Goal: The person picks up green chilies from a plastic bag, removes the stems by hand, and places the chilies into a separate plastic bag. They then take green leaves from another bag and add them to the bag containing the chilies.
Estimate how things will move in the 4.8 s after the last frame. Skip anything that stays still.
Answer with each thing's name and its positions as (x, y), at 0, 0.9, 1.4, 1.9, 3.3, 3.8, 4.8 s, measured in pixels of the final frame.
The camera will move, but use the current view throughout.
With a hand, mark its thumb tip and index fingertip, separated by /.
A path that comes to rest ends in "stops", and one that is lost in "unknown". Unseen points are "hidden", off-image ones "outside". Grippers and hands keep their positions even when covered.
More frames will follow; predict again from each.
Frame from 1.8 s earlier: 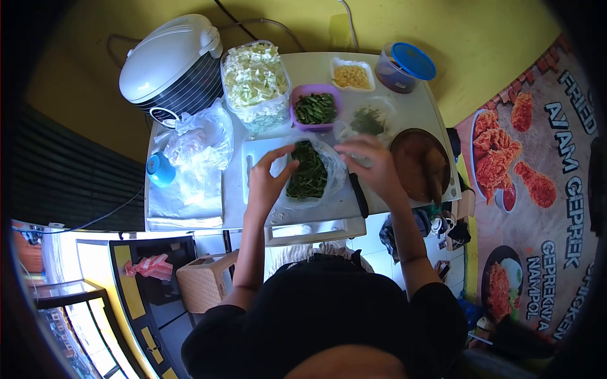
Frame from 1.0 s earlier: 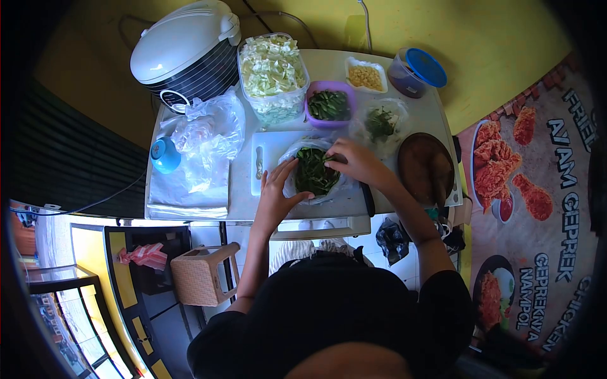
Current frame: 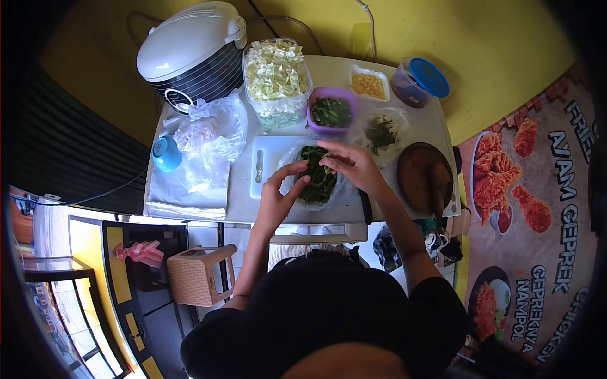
green chili: (321, 163) (318, 168) (319, 167) (339, 172) (338, 105) (354, 133) (333, 107)
left hand: (308, 180)/(304, 163) (309, 177)/(309, 173) (308, 164)/(309, 156) (338, 178)/(343, 174) (339, 112)/(337, 104) (350, 134)/(353, 127) (334, 111)/(329, 100)
right hand: (327, 160)/(319, 144) (337, 160)/(330, 147) (328, 174)/(322, 158) (344, 170)/(339, 159) (405, 135)/(408, 126) (392, 139)/(387, 124) (388, 135)/(389, 124)

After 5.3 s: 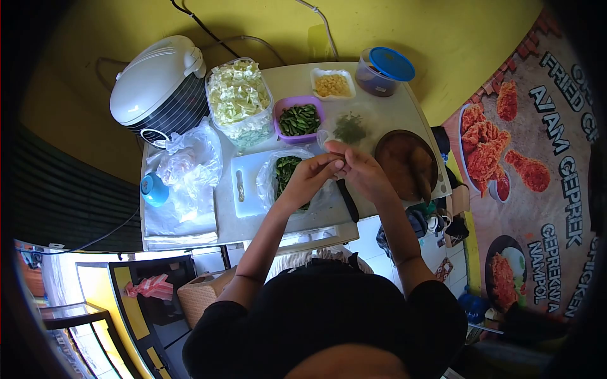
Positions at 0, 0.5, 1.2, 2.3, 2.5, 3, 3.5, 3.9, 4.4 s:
green chili: (340, 167) (329, 179) (295, 108) hidden hidden hidden hidden hidden hidden
left hand: (341, 166)/(348, 163) (321, 179)/(327, 172) (294, 119)/(295, 105) (274, 203)/(259, 179) (273, 197)/(264, 181) (255, 200)/(249, 179) (261, 199)/(252, 176) (260, 202)/(252, 179) (261, 196)/(251, 176)
right hand: (351, 147)/(329, 146) (335, 176)/(335, 171) (366, 122)/(365, 115) (304, 181)/(304, 173) (289, 188)/(283, 176) (291, 187)/(281, 173) (285, 185)/(277, 173) (289, 186)/(291, 183) (289, 189)/(287, 180)

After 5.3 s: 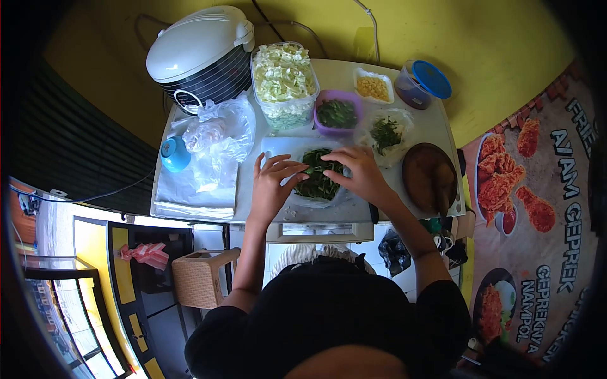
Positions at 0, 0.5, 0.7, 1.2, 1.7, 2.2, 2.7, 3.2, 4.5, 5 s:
green chili: (312, 170) (326, 178) (339, 181) (350, 112) hidden hidden hidden hidden hidden hidden
green chili: hidden hidden hidden hidden hidden hidden (336, 165) (346, 177) hidden hidden
left hand: (303, 179)/(306, 166) (319, 183)/(324, 171) (332, 187)/(337, 176) (352, 117)/(350, 104) (313, 170)/(314, 161) (313, 186)/(315, 175) (336, 173)/(324, 160) (341, 180)/(343, 173) (322, 178)/(322, 169) (320, 174)/(317, 166)
right hand: (327, 176)/(325, 164) (333, 184)/(335, 176) (346, 190)/(349, 187) (411, 138)/(410, 127) (352, 179)/(347, 169) (342, 183)/(342, 177) (342, 178)/(346, 170) (355, 185)/(355, 172) (354, 176)/(350, 164) (341, 179)/(339, 164)

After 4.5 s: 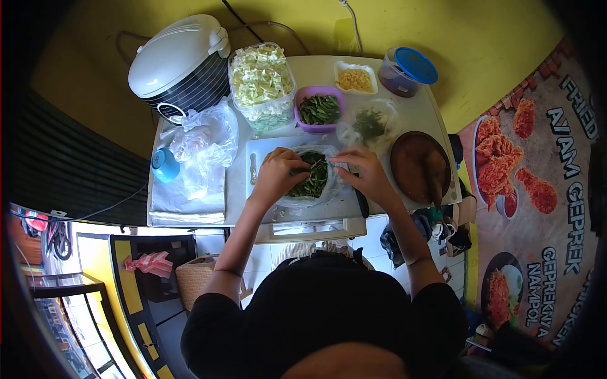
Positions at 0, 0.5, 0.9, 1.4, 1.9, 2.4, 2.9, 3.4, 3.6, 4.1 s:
green chili: hidden (313, 165) (311, 171) (315, 168) (313, 159) (324, 156) (334, 161) (341, 157) (341, 156) (338, 175)
left hand: (307, 176)/(306, 167) (304, 172)/(300, 165) (307, 178)/(308, 169) (310, 176)/(313, 168) (308, 166)/(308, 157) (319, 165)/(322, 158) (330, 167)/(329, 160) (337, 162)/(340, 161) (340, 162)/(341, 160) (332, 183)/(337, 175)
right hand: (338, 172)/(333, 160) (325, 176)/(321, 161) (319, 174)/(319, 168) (323, 168)/(320, 165) (319, 167)/(314, 152) (330, 162)/(330, 141) (343, 166)/(341, 159) (347, 166)/(350, 161) (348, 159)/(352, 152) (348, 178)/(345, 171)

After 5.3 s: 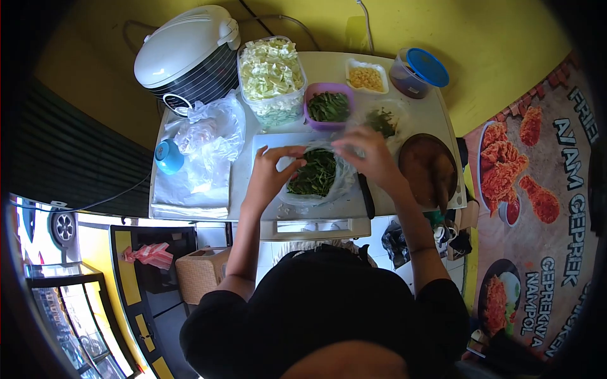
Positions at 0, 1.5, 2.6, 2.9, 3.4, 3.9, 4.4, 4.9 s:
green chili: hidden (298, 168) (277, 172) (290, 169) (323, 172) (342, 134) (356, 132) (358, 142)
left hand: (303, 165)/(301, 147) (293, 167)/(298, 163) (277, 176)/(276, 165) (290, 173)/(290, 162) (318, 175)/(320, 168) (341, 139)/(338, 130) (355, 137)/(357, 127) (354, 146)/(362, 142)
right hand: (341, 151)/(338, 144) (322, 180)/(318, 171) (309, 174)/(311, 169) (312, 174)/(313, 169) (332, 180)/(332, 172) (389, 143)/(393, 140) (365, 140)/(364, 126) (366, 148)/(366, 140)

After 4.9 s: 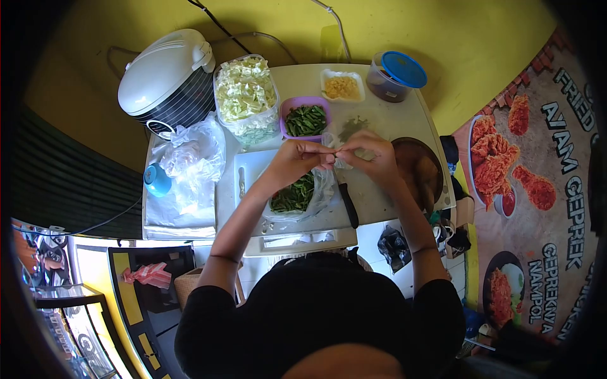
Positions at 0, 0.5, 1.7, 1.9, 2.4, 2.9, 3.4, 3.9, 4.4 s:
green chili: (331, 154) (309, 104) hidden hidden hidden hidden hidden hidden hidden
green chili: hidden hidden (278, 182) (280, 185) (285, 180) (294, 177) (309, 182) (330, 184) (311, 124)
left hand: (328, 158)/(336, 153) (308, 108)/(304, 100) (261, 188)/(256, 171) (261, 186)/(255, 174) (274, 185)/(273, 180) (291, 185)/(294, 180) (304, 187)/(311, 188) (326, 176)/(336, 182) (310, 124)/(307, 116)
right hand: (340, 160)/(339, 152) (368, 125)/(373, 117) (288, 187)/(284, 179) (290, 189)/(287, 179) (300, 184)/(289, 175) (301, 181)/(298, 170) (318, 186)/(317, 171) (338, 181)/(342, 175) (362, 141)/(364, 127)

